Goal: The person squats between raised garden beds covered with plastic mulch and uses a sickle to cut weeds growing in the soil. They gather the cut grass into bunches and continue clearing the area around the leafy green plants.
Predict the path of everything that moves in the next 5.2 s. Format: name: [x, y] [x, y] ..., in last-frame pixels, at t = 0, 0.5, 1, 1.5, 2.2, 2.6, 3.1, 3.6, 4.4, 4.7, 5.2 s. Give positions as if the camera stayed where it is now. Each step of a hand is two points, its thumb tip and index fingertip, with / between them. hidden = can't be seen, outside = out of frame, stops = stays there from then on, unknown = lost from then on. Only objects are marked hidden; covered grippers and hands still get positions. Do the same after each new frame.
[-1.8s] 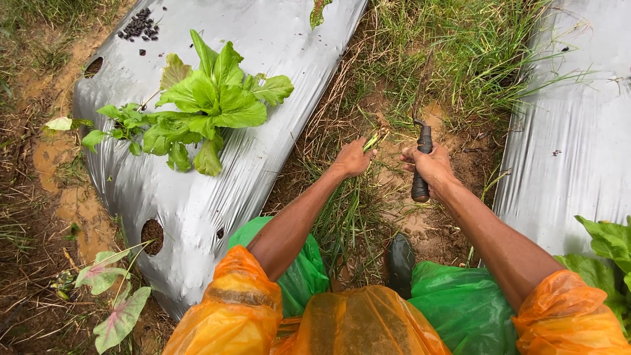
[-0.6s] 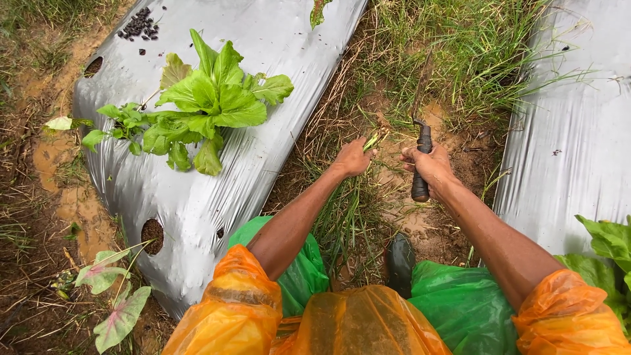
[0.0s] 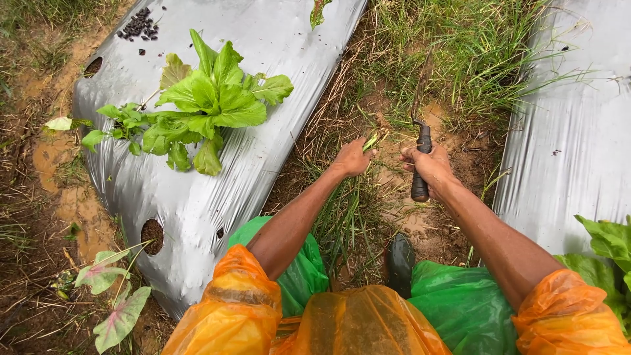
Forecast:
bunch of long green grass: [355, 173] [355, 173] [355, 172] [360, 175] [365, 180] [365, 180] [365, 180] [365, 180] [365, 180] [367, 182] [374, 184]
left hand: [371, 153]/[365, 140] [372, 153]/[365, 140] [372, 153]/[365, 140] [378, 154]/[374, 139] [384, 160]/[381, 143] [382, 162]/[383, 143] [385, 163]/[384, 145] [384, 161]/[383, 143] [387, 162]/[386, 150] [388, 166]/[385, 159] [391, 166]/[388, 160]
right hand: [403, 149]/[415, 146] [404, 150]/[415, 146] [403, 150]/[414, 146] [398, 139]/[404, 143] [391, 144]/[404, 149] [390, 142]/[404, 149] [390, 142]/[406, 149] [391, 142]/[406, 149] [390, 143]/[405, 152] [388, 144]/[403, 152] [395, 145]/[410, 151]

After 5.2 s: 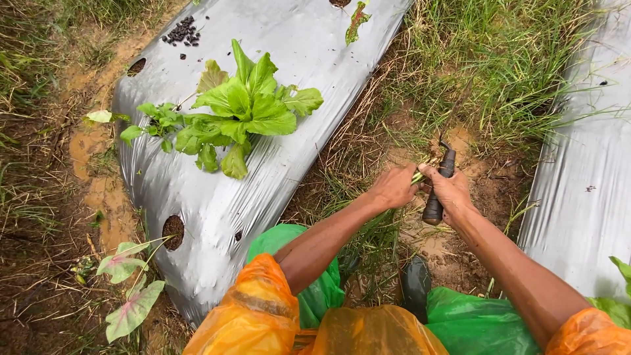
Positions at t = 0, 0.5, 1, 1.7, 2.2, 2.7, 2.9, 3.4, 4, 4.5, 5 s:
black-handled sickle: [445, 146] [448, 144] [451, 142] [452, 144] [454, 144] [445, 140] [450, 141] [455, 138] [488, 122] [438, 159] [433, 175]
bunch of long green grass: [396, 204] [402, 207] [403, 204] [404, 205] [405, 204] [401, 201] [399, 199] [390, 198] [343, 164] [328, 173] [342, 174]
left hand: [416, 187]/[413, 181] [427, 188]/[413, 180] [426, 187]/[412, 168] [428, 187]/[419, 163] [426, 186]/[417, 167] [423, 193]/[413, 172] [420, 185]/[420, 188] [422, 178]/[416, 186] [364, 142]/[365, 142] [353, 158]/[353, 160] [365, 158]/[371, 161]
right hand: [422, 167]/[436, 174] [425, 168]/[439, 171] [427, 169]/[442, 173] [428, 168]/[442, 172] [431, 165]/[444, 170] [417, 164]/[432, 170] [416, 164]/[432, 168] [418, 159]/[433, 164] [465, 161]/[472, 158] [438, 184]/[444, 190] [431, 203]/[444, 212]

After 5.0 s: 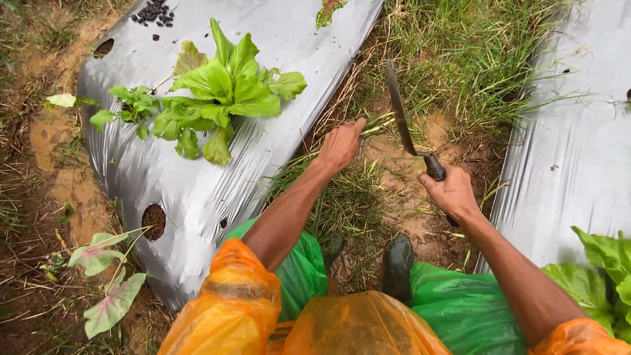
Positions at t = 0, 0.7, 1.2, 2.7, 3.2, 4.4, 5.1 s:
black-handled sickle: [417, 153] [409, 156] [407, 154] [417, 147] [407, 154] [402, 158] [418, 150]
bunch of long green grass: [328, 154] [340, 152] [337, 153] [339, 152] [337, 155] [341, 156] [354, 172]
left hand: [351, 138]/[357, 141] [366, 134]/[371, 136] [373, 140]/[371, 135] [376, 144]/[378, 144] [359, 117]/[362, 126] [364, 123]/[364, 131] [389, 149]/[391, 160]

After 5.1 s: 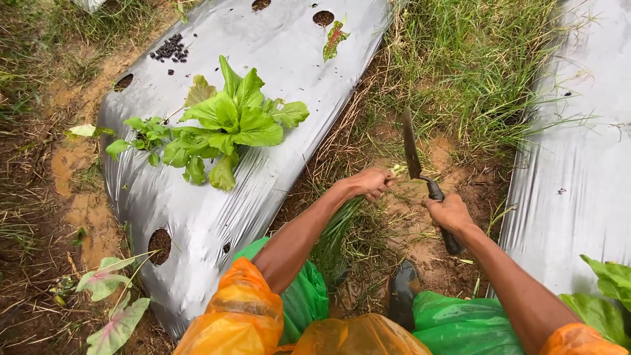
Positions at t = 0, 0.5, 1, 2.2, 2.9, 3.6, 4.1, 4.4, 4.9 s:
black-handled sickle: [420, 177] [425, 136] [434, 138] [435, 128] [419, 135] [393, 169] [387, 173] [382, 171] [414, 156]
bunch of long green grass: [357, 199] [359, 192] [372, 206] [362, 200] [341, 187] [320, 160] [317, 163] [318, 163] [335, 175]
left hand: [391, 176]/[393, 186] [389, 159]/[389, 160] [407, 182]/[407, 162] [389, 163]/[396, 180] [371, 160]/[372, 165] [351, 144]/[349, 147] [353, 147]/[348, 150] [349, 150]/[348, 153] [353, 142]/[359, 147]
right hand: [421, 204]/[427, 216] [404, 155]/[398, 169] [408, 159]/[415, 174] [407, 155]/[412, 163] [404, 159]/[407, 165] [402, 197]/[414, 204] [397, 200]/[410, 208] [396, 202]/[403, 211] [413, 185]/[417, 194]

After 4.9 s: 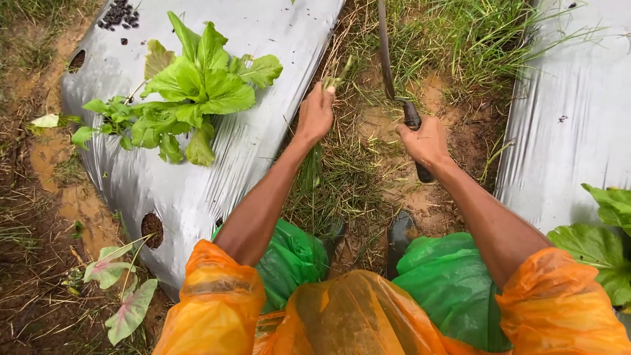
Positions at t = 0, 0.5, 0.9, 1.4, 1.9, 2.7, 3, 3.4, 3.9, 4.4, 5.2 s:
black-handled sickle: [397, 100] [367, 114] [372, 121] [428, 113] [389, 81] [410, 72] [411, 80] [388, 121] [381, 125] [379, 129] [375, 128]
bunch of long green grass: [314, 133] [311, 135] [312, 144] [312, 151] [339, 160] [349, 159] [338, 139] [325, 116] [321, 116] [311, 128] [319, 140]
left hand: [328, 93]/[335, 98] [323, 91]/[330, 103] [333, 98]/[334, 111] [338, 104]/[334, 116] [372, 123]/[375, 129] [376, 138]/[381, 135] [362, 123]/[365, 122] [345, 95]/[348, 107] [344, 97]/[346, 107] [350, 106]/[346, 110] [327, 94]/[332, 106]
right hand: [399, 132]/[404, 142] [381, 137]/[389, 140] [386, 141]/[395, 144] [429, 141]/[438, 144] [374, 112]/[382, 123] [392, 110]/[398, 118] [401, 109]/[408, 118] [396, 149]/[407, 153] [394, 155]/[405, 160] [388, 156]/[399, 164] [396, 147]/[395, 138]

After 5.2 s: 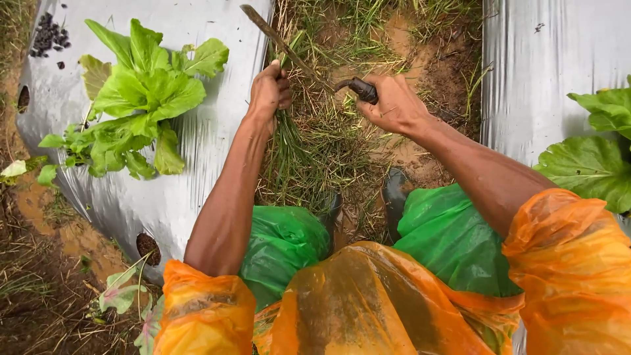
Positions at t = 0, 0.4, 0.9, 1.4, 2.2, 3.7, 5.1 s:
black-handled sickle: [337, 88] [337, 92] [339, 85] [360, 40] [391, 24] [338, 87] [335, 88]
bunch of long green grass: [282, 116] [283, 118] [290, 119] [303, 120] [320, 122] [278, 96] [286, 117]
left hand: [277, 64]/[285, 76] [283, 68]/[284, 80] [303, 72]/[312, 81] [311, 66]/[311, 86] [340, 92]/[347, 109] [289, 62]/[289, 71] [288, 70]/[288, 80]
right hand: [364, 103]/[362, 94] [361, 110]/[358, 90] [363, 102]/[365, 106] [343, 74]/[354, 85] [363, 48]/[376, 48] [359, 106]/[362, 98] [359, 104]/[354, 93]

